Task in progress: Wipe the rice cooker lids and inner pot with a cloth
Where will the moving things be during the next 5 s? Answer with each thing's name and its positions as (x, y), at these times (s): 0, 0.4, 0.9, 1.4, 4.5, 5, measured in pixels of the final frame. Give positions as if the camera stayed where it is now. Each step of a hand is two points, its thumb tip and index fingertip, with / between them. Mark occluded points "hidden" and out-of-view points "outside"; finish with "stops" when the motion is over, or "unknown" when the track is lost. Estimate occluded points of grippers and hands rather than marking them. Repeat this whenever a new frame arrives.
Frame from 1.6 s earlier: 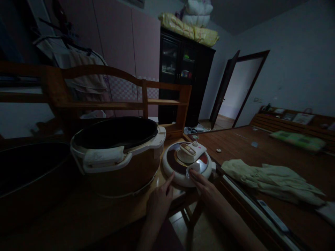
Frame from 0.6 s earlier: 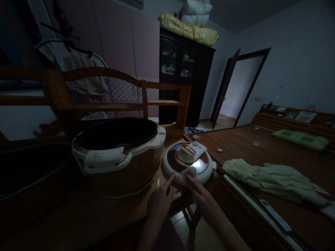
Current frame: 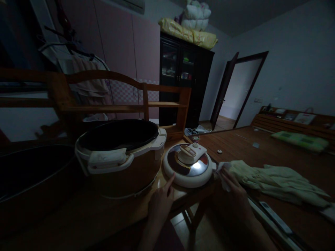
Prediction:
white wiping cloth: (224, 172) (216, 163) (216, 169) (210, 183) (260, 227) (238, 182)
left hand: (171, 188)/(172, 175) (171, 188)/(172, 174) (171, 188)/(172, 174) (171, 188)/(172, 174) (194, 157)/(196, 149) (198, 166)/(206, 149)
right hand: (227, 186)/(219, 172) (219, 175)/(209, 163) (217, 188)/(211, 170) (210, 194)/(211, 177) (264, 236)/(256, 215) unknown

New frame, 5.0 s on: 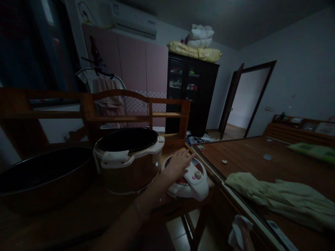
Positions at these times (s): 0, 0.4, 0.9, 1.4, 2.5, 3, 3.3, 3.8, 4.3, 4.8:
white wiping cloth: (225, 189) (211, 158) (186, 170) (188, 178) (173, 190) (184, 195) (191, 193) (162, 179) (167, 185) (178, 189)

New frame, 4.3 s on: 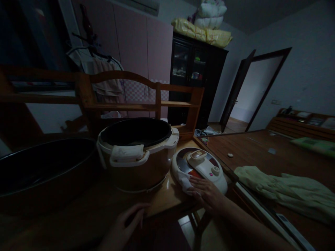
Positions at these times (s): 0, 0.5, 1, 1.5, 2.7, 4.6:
white wiping cloth: (186, 183) (197, 187) (216, 200) (253, 182) (224, 175) (211, 173)
right hand: (195, 195)/(186, 191) (212, 203)/(200, 196) (233, 215)/(219, 208) (258, 197)/(250, 186) (230, 184)/(223, 176) (212, 190)/(207, 181)

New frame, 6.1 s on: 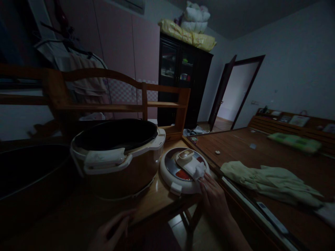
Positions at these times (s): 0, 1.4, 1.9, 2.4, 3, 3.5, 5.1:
white wiping cloth: (199, 172) (207, 184) (207, 185) (197, 169) (197, 173) (207, 187) hidden
right hand: (203, 188)/(197, 180) (210, 205)/(204, 195) (212, 205)/(205, 196) (198, 183)/(193, 176) (203, 190)/(196, 183) (214, 203)/(207, 195) unknown

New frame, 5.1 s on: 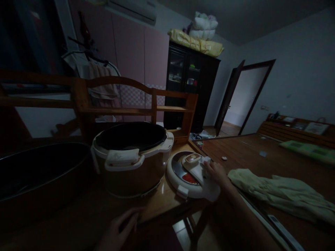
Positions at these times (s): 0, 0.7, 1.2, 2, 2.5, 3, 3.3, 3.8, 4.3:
white wiping cloth: hidden (201, 164) (196, 167) (198, 180) (212, 189) (222, 174) (217, 177) (218, 182) (217, 188)

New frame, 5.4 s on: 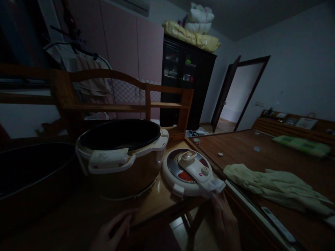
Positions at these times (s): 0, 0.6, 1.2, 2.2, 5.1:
white wiping cloth: (216, 186) (212, 175) (211, 180) (210, 190) (214, 169)
left hand: (130, 216)/(135, 210) (130, 216)/(135, 211) (130, 216)/(135, 211) (131, 216)/(136, 211) (182, 195)/(171, 176)
right hand: (215, 207)/(211, 192) (210, 192)/(206, 180) (208, 198)/(205, 187) (214, 208)/(209, 197) (217, 176)/(211, 182)

